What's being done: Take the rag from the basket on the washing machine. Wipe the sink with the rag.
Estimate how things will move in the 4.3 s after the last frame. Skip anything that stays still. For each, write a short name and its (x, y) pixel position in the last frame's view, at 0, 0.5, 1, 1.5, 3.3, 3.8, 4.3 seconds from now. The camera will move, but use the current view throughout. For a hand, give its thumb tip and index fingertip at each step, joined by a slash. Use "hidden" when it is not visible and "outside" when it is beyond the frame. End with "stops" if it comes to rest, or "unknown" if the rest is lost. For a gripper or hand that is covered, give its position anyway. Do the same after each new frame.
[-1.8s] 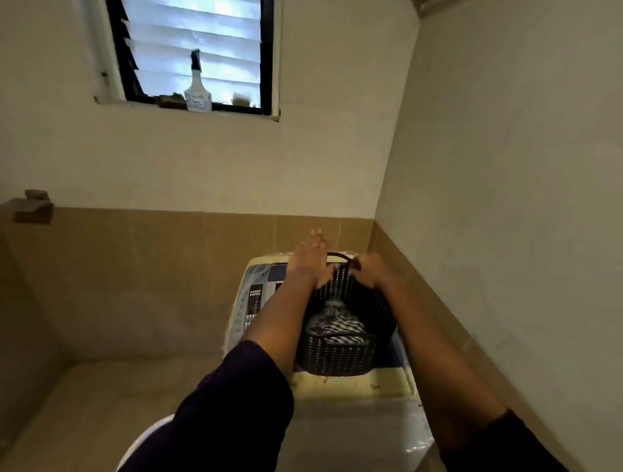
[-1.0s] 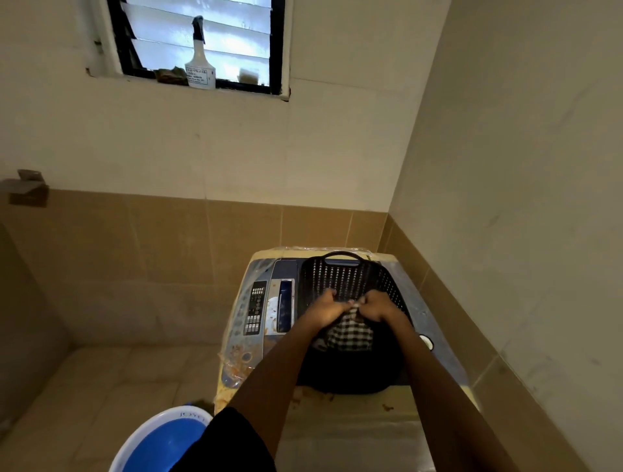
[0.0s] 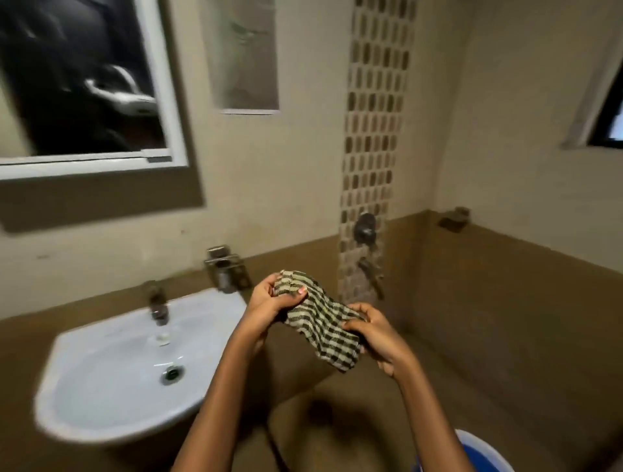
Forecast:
black and cream checkered rag: (319, 319) (147, 337) (193, 315) (231, 312) hidden hidden (80, 356)
left hand: (308, 296)/(302, 279) (151, 351)/(153, 305) (193, 287)/(198, 297) (200, 286)/(207, 285) (92, 303)/(101, 296) (58, 323)/(68, 314) (29, 339)/(38, 331)
right hand: (342, 328)/(339, 315) (144, 305)/(147, 295) (180, 301)/(202, 294) (236, 296)/(237, 293) unknown

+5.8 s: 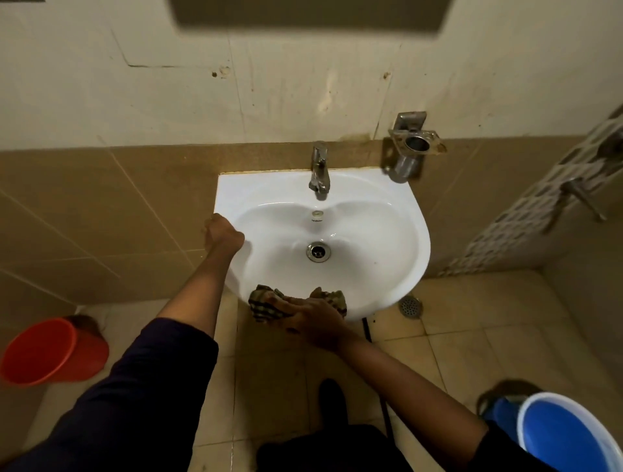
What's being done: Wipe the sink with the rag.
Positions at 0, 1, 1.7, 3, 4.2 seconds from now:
black and cream checkered rag: (292, 304) (409, 241) (398, 233) (267, 257) (346, 219)
left hand: (236, 236)/(220, 224) (222, 243)/(207, 226) (221, 246)/(213, 235) (224, 241)/(214, 230) (218, 237)/(214, 229)
right hand: (289, 328)/(275, 327) (416, 244)/(406, 250) (388, 256)/(368, 239) (258, 250)/(260, 232) (344, 234)/(344, 237)

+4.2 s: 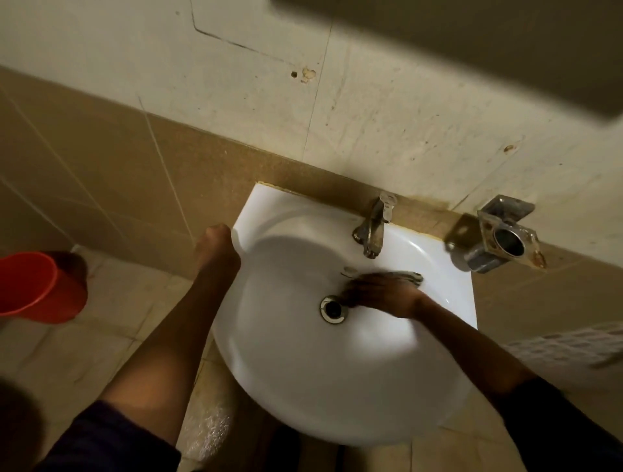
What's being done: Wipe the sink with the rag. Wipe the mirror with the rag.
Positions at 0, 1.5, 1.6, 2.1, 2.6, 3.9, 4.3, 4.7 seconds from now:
black and cream checkered rag: (380, 285) (400, 307) (409, 287) outside hidden hidden hidden hidden
left hand: (225, 259)/(225, 247) (428, 305)/(427, 282) (426, 295)/(422, 274) unknown
right hand: (371, 304)/(370, 303) (406, 304)/(414, 238) (416, 299)/(431, 268) outside unknown

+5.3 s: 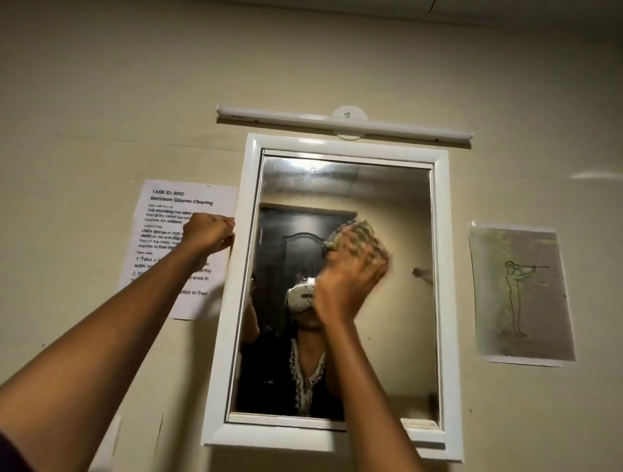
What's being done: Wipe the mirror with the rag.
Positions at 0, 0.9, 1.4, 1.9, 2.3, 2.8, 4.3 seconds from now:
black and cream checkered rag: (356, 245) (428, 348) (244, 325) (447, 366) (319, 386) (354, 436) outside
left hand: (229, 229)/(233, 226) (237, 271)/(223, 264) (231, 276)/(229, 278) (234, 290)/(222, 281) (228, 304)/(217, 295) (226, 311)/(216, 301) outside
right hand: (337, 259)/(351, 233) (400, 352)/(421, 323) (234, 360)/(220, 324) (444, 399)/(446, 349) (310, 434)/(292, 367) (357, 469)/(343, 461) outside

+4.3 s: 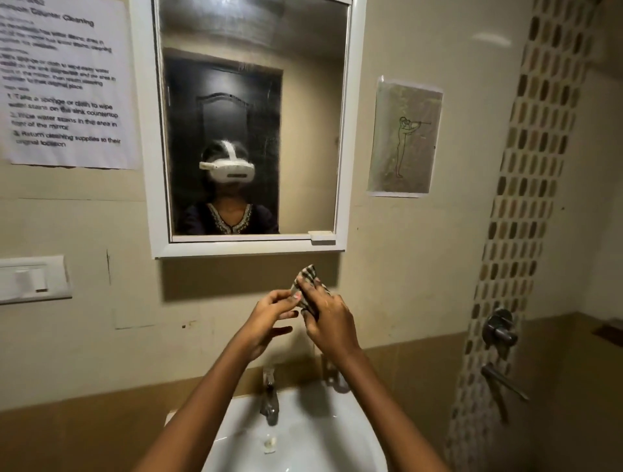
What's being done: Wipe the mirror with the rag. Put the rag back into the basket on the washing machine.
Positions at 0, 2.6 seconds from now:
left hand: (302, 300)/(302, 300) outside

